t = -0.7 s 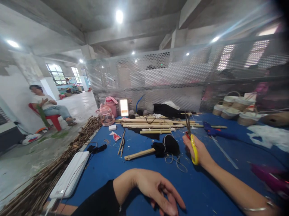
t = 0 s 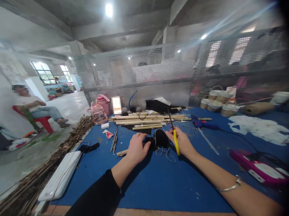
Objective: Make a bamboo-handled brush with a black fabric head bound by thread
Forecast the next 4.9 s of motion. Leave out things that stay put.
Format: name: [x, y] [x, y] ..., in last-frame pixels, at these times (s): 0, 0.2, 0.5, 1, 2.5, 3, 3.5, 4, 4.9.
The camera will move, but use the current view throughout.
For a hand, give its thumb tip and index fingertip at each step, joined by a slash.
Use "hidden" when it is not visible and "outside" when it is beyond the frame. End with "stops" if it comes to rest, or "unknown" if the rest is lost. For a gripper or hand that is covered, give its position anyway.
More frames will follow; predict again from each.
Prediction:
red and yellow handled scissors: [174, 134] [170, 129] [170, 133] [176, 136] hidden hidden [218, 119] [173, 136] [173, 132]
bamboo brush with black fabric head: [149, 143] [150, 143] [149, 143] [140, 133] [144, 137] [84, 115] [120, 118] [142, 133] [148, 147]
thin grey thread: [166, 153] [166, 153] [164, 153] [164, 150] hidden hidden [166, 120] [150, 139] [160, 145]
left hand: [149, 143]/[148, 137] [147, 147]/[149, 138] [144, 144]/[150, 139] [136, 138]/[142, 132] [139, 139]/[141, 133] [89, 117]/[88, 117] [120, 121]/[119, 121] [142, 134]/[139, 128] [143, 147]/[144, 152]
right hand: [165, 132]/[170, 134] [162, 130]/[164, 129] [161, 134]/[164, 131] [166, 134]/[172, 133] unknown

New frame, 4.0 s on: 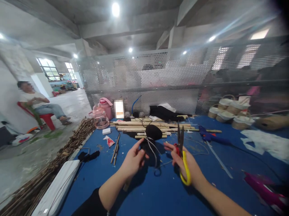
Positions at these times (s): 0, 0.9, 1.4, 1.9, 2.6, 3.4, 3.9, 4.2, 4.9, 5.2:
red and yellow handled scissors: [182, 155] [180, 148] [177, 153] [177, 162] [186, 198] [164, 180] [162, 181] [161, 180] [167, 170] [180, 162]
bamboo brush with black fabric head: [146, 146] [151, 163] [148, 158] stops
thin grey thread: [154, 153] [165, 161] [162, 155] [161, 160] [159, 162] stops
left hand: [146, 148]/[142, 139] [146, 163]/[148, 168] [142, 156]/[143, 162] [142, 156]/[143, 154] [143, 154]/[145, 146] [142, 158]/[144, 157] [144, 165]/[145, 165] [143, 166]/[144, 166] [149, 183]/[151, 180] [150, 180]/[159, 175]
right hand: [170, 150]/[171, 150] [170, 149]/[180, 153] [167, 155]/[175, 155] [166, 165]/[176, 168] [180, 177]/outside [161, 160]/[164, 191] [160, 160]/[162, 192] [157, 161]/[161, 189] [165, 154]/[167, 179] [179, 147]/[178, 169]

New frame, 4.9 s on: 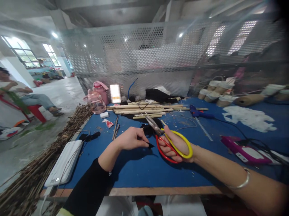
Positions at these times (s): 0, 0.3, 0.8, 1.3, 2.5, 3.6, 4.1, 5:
red and yellow handled scissors: [164, 137] [175, 129] [173, 138] [178, 141] [169, 108] [194, 110] stops
bamboo brush with black fabric head: [145, 130] [145, 130] [144, 127] [141, 125] [146, 126] [145, 118] [143, 114] [142, 116]
thin grey thread: [158, 130] [158, 130] [152, 122] [149, 123] [171, 134] [156, 120] [160, 134] [159, 135]
left hand: [149, 149]/[150, 147] [150, 147]/[157, 143] [141, 130]/[139, 136] [138, 129]/[139, 134] [138, 128]/[142, 126] [145, 125]/[144, 123] [144, 120]/[142, 124] [142, 122]/[141, 128]
right hand: [162, 125]/[164, 144] [174, 118]/[173, 135] [172, 128]/[172, 149] [174, 131]/[176, 153] [166, 112]/[168, 113] [153, 123]/[156, 129] [165, 114]/[172, 122] [158, 120]/[159, 128]

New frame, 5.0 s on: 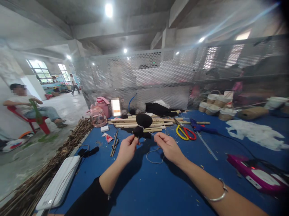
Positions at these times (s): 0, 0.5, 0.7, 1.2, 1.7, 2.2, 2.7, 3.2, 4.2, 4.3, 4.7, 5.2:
bamboo brush with black fabric head: [139, 132] [141, 134] [147, 138] [144, 136] [147, 139] [145, 144] [142, 143] [141, 141] [142, 142] [140, 141] [139, 139] [139, 138]
thin grey thread: [154, 153] [154, 153] [155, 155] [155, 155] [157, 152] [157, 159] [156, 158] [157, 155] [153, 153] [154, 157] [155, 157] [157, 157]
left hand: [140, 138]/[139, 144] [139, 140]/[141, 143] [144, 145]/[146, 142] [139, 142]/[140, 136] [142, 146]/[144, 143] [147, 146]/[144, 135] [145, 141]/[143, 149] [145, 139]/[140, 146] [144, 141]/[142, 147] [142, 140]/[141, 147] [140, 138]/[139, 144] [140, 136]/[138, 143]
right hand: [154, 137]/[156, 144] [157, 132]/[154, 131] [150, 139]/[150, 140] [157, 135]/[164, 122] [168, 125]/[167, 130] [151, 143]/[152, 130] [157, 134]/[150, 133] [155, 136]/[164, 145] [150, 143]/[147, 149] [149, 144]/[149, 150] [151, 143]/[151, 143] [154, 142]/[152, 146]

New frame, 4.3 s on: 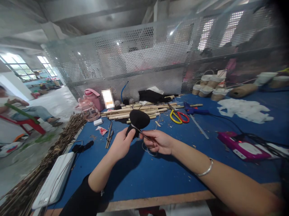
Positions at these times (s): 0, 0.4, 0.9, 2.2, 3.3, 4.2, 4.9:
bamboo brush with black fabric head: [133, 131] [132, 128] [131, 128] [138, 135] [140, 130] [138, 138] [137, 127]
thin grey thread: [148, 144] [149, 145] [150, 144] [150, 149] [152, 148] [153, 151] [153, 141]
left hand: [134, 129]/[134, 136] [132, 127]/[132, 134] [132, 126]/[131, 133] [129, 123]/[133, 108] [143, 133]/[143, 128] [137, 131]/[143, 141] [137, 133]/[138, 135]
right hand: [142, 132]/[142, 138] [144, 131]/[144, 131] [146, 130]/[145, 133] [143, 128]/[148, 130] [143, 126]/[143, 130] [141, 127]/[145, 131] [148, 124]/[152, 127]

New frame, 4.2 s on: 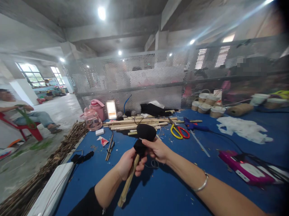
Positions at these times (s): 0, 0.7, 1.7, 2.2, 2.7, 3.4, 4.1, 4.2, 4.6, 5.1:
bamboo brush with black fabric head: [140, 149] [139, 137] [144, 139] [142, 143] [142, 146] [140, 142] [141, 146] [141, 145] [140, 141] [141, 142]
thin grey thread: [154, 163] [153, 153] [154, 160] [154, 159] [154, 162] [153, 157] [156, 163] [154, 160] [153, 160] [152, 158]
left hand: [139, 141]/[144, 153] [138, 143]/[139, 145] [148, 141]/[142, 131] [142, 137]/[141, 149] [138, 138]/[143, 146] [141, 137]/[141, 147] [140, 138]/[145, 150] [134, 133]/[144, 141] [142, 140]/[142, 145] [143, 137]/[139, 148]
right hand: [143, 138]/[146, 142] [150, 135]/[153, 138] [146, 134]/[147, 136] [147, 136]/[150, 138] [147, 139]/[151, 140] [146, 138]/[146, 138] [147, 140]/[150, 143] [146, 138]/[148, 141] [144, 136]/[147, 142] [147, 136]/[152, 139]

